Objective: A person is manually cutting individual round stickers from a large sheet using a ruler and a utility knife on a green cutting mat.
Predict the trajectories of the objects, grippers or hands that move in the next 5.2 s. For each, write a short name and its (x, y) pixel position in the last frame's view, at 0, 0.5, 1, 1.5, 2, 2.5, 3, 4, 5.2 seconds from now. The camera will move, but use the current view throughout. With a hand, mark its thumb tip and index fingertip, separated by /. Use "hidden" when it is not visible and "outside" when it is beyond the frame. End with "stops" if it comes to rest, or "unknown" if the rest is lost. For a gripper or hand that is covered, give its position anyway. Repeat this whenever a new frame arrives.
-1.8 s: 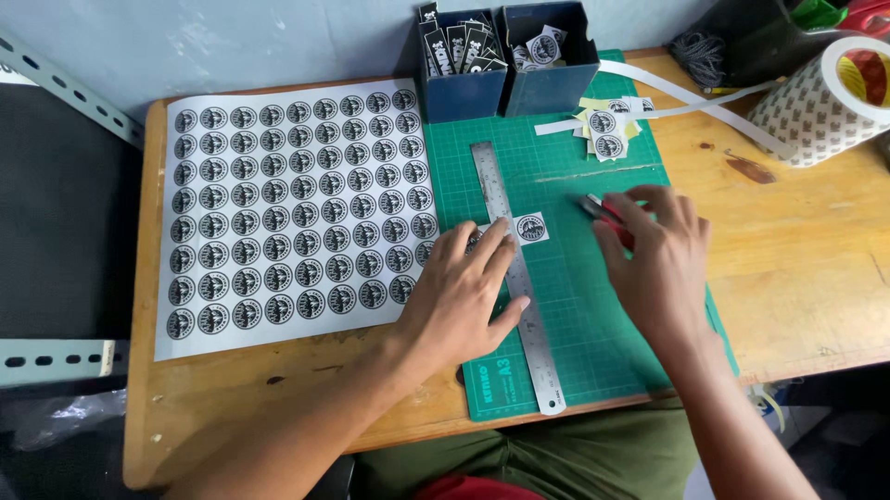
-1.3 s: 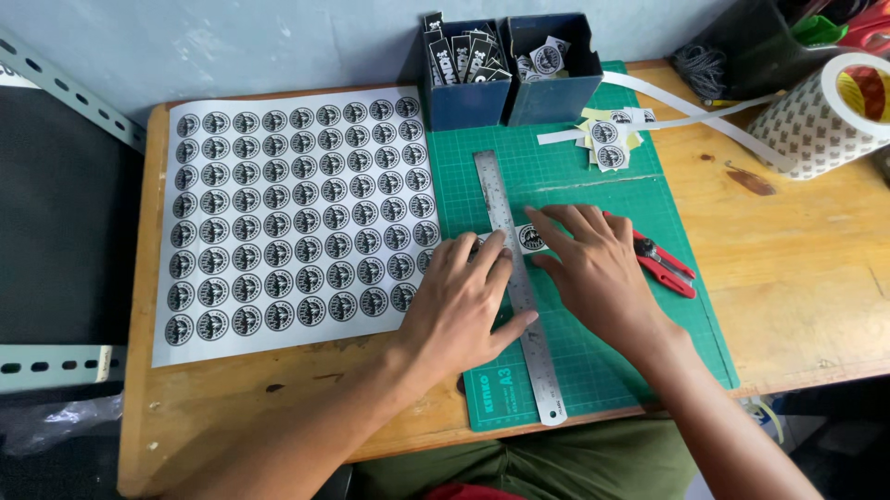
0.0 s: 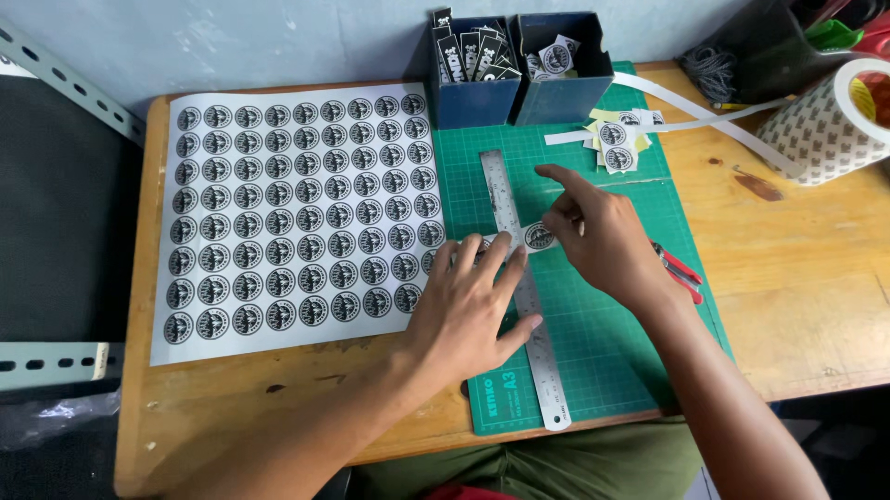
steel ruler: (526, 292) (526, 292) (526, 292) (526, 292) (524, 283) (526, 282) (514, 279) (515, 270) (516, 268)
square-cut round logo sticker: (538, 236) (588, 199) (590, 108) hidden hidden hidden hidden hidden hidden
square-cut round logo sticker: hidden hidden hidden (502, 245) (535, 245) stops
square-cut round logo sticker: hidden hidden hidden (481, 249) (501, 251) (503, 251) hidden hidden hidden
left hand: (536, 321)/(522, 258) (540, 318)/(519, 252) (540, 318)/(521, 251) (453, 259)/(472, 244) (492, 264)/(496, 245) (501, 271)/(501, 244) (496, 261)/(508, 245) (524, 286)/(519, 239) (523, 291)/(521, 247)
right hand: (550, 225)/(540, 172) (609, 183)/(629, 132) (614, 97)/(628, 62) (601, 110)/(603, 108) (515, 329)/(524, 280) (538, 329)/(525, 283) (519, 335)/(517, 281) (534, 311)/(538, 257) (536, 309)/(535, 265)

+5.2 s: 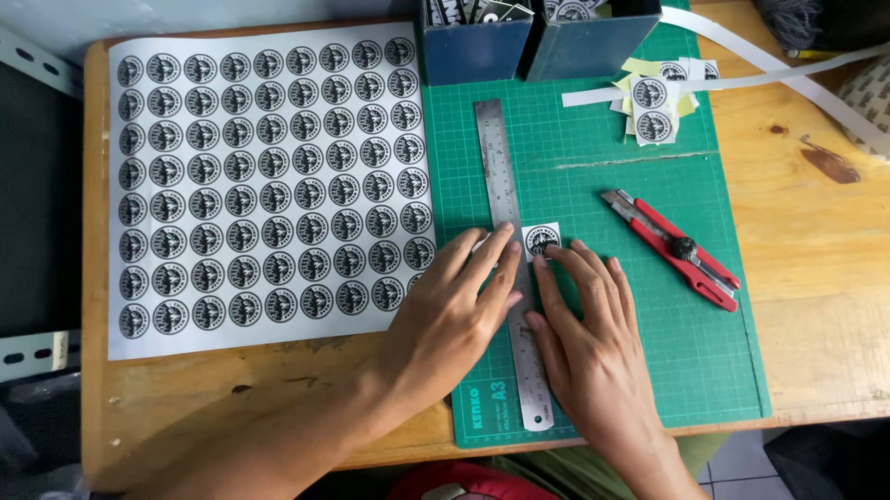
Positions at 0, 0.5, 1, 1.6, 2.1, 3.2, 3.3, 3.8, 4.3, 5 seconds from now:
red utility knife: (674, 250) (674, 250) (674, 250) (674, 250) (674, 250) (674, 250) (674, 250) (674, 250) (674, 250) (573, 271)
right hand: (532, 316)/(535, 264) (533, 316)/(534, 264) (540, 315)/(539, 262) (536, 318)/(536, 265) (535, 317)/(532, 266) (538, 319)/(533, 277) (539, 320)/(533, 278) (538, 318)/(533, 277) (643, 270)/(669, 227) (574, 283)/(567, 232)

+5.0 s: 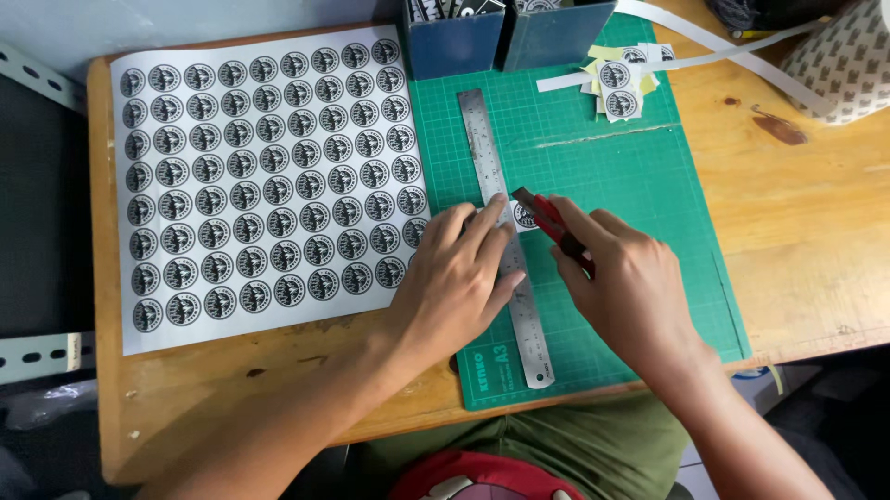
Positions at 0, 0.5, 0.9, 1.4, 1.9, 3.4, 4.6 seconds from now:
red utility knife: (559, 233) (544, 276) (645, 203) (661, 228) stops
steel ruler: (506, 240) (506, 240) (500, 246) (494, 251) stops
square-cut round logo sticker: (524, 214) (524, 214) (524, 214) (524, 214) (546, 213) hidden hidden
left hand: (523, 273)/(508, 228) (521, 269)/(508, 232) (520, 275)/(498, 237) (509, 266)/(492, 242) (501, 252)/(503, 202) (494, 234)/(498, 181) (491, 259)/(475, 201)
right hand: (561, 251)/(551, 203) (564, 320)/(554, 257) (634, 220)/(642, 178) (538, 234)/(524, 181) (548, 223)/(548, 203) (566, 101)/(564, 84) (540, 216)/(538, 187)

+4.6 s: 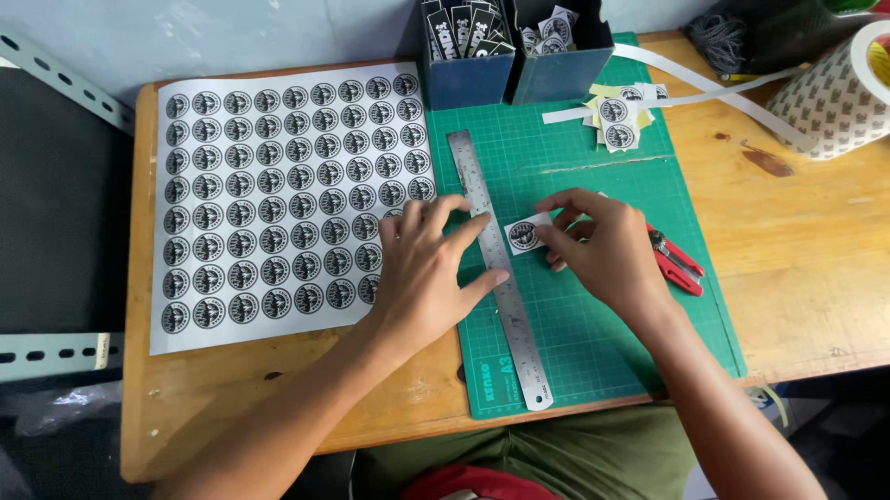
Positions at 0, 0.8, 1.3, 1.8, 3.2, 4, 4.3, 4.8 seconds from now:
steel ruler: (499, 271) (503, 271) (542, 241) (566, 250) (509, 280) stops
square-cut round logo sticker: (523, 236) (497, 243) (477, 230) (490, 255) (522, 243) stops
left hand: (498, 275)/(483, 221) (493, 236)/(496, 229) (467, 224)/(488, 194) (482, 238)/(484, 226) (520, 289)/(498, 218) (533, 311)/(508, 216) (524, 309)/(508, 211) (526, 308)/(505, 213)
right hand: (544, 236)/(542, 210) (525, 233)/(518, 192) (554, 260)/(561, 178) (565, 261)/(566, 247) (530, 296)/(523, 246) (565, 277)/(576, 229) (541, 298)/(528, 253) (540, 298)/(528, 253)

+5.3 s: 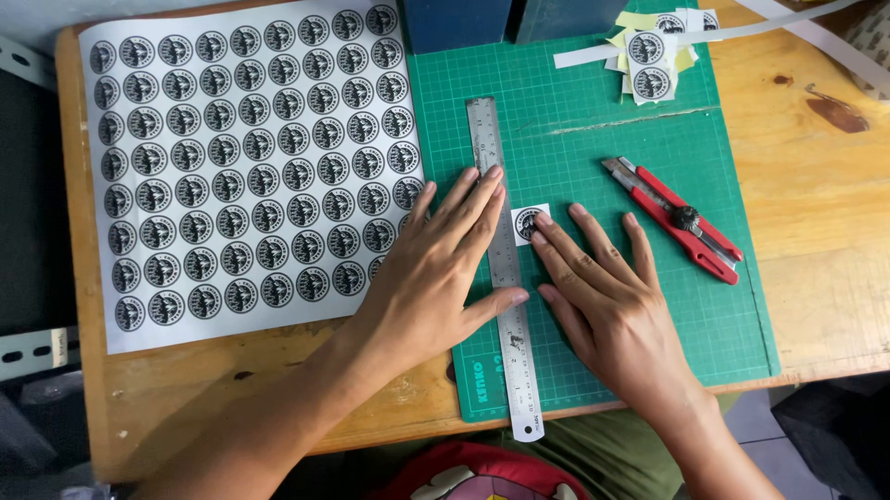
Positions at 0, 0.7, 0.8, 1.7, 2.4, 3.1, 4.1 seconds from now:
red utility knife: (676, 221) (676, 221) (676, 221) (676, 221) (676, 221) (671, 212) (528, 239)
left hand: (528, 292)/(505, 186) (526, 294)/(506, 185) (526, 292)/(506, 185) (524, 292)/(504, 201) stops
right hand: (543, 289)/(531, 236) (544, 289)/(530, 237) (543, 288)/(530, 238) (542, 289)/(530, 236) (544, 289)/(530, 237) (653, 227)/(680, 186) (547, 274)/(537, 211)

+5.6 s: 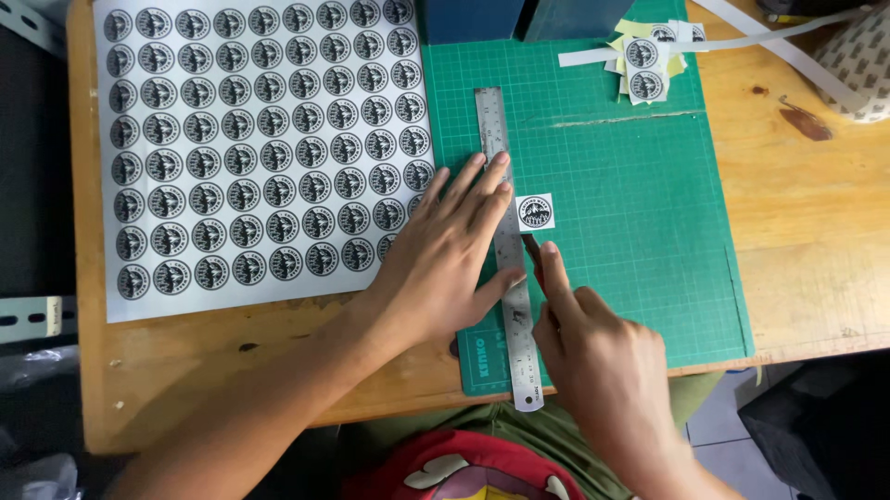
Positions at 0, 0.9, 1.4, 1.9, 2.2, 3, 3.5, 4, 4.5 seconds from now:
red utility knife: (538, 264) (692, 226) stops
square-cut round logo sticker: (535, 211) (535, 211) (541, 208) (529, 204) (523, 217) (533, 207) (531, 178) outside hidden
small blank paper offcut: hidden (514, 215) (515, 212) (520, 179) (520, 187) (643, 41) (671, 49) hidden hidden
strip of two logo stickers: (644, 69) (644, 69) (644, 69) (644, 69) (644, 69) (644, 69) (644, 69) (644, 69) (668, 56)
left hand: (528, 266)/(514, 180) (525, 268)/(487, 206) (519, 263)/(503, 181) (528, 220)/(506, 224) (520, 224)/(498, 235) (515, 213)/(502, 230) (512, 199)/(509, 212) (519, 215)/(512, 226) (520, 212)/(513, 223)
right hand: (550, 311)/(546, 249) (536, 225)/(530, 165) (536, 220)/(522, 171) (527, 205)/(537, 195) (539, 183)/(537, 182) (668, 35)/(664, 43) (550, 167)/(550, 168) outside (657, 85)/(678, 64)

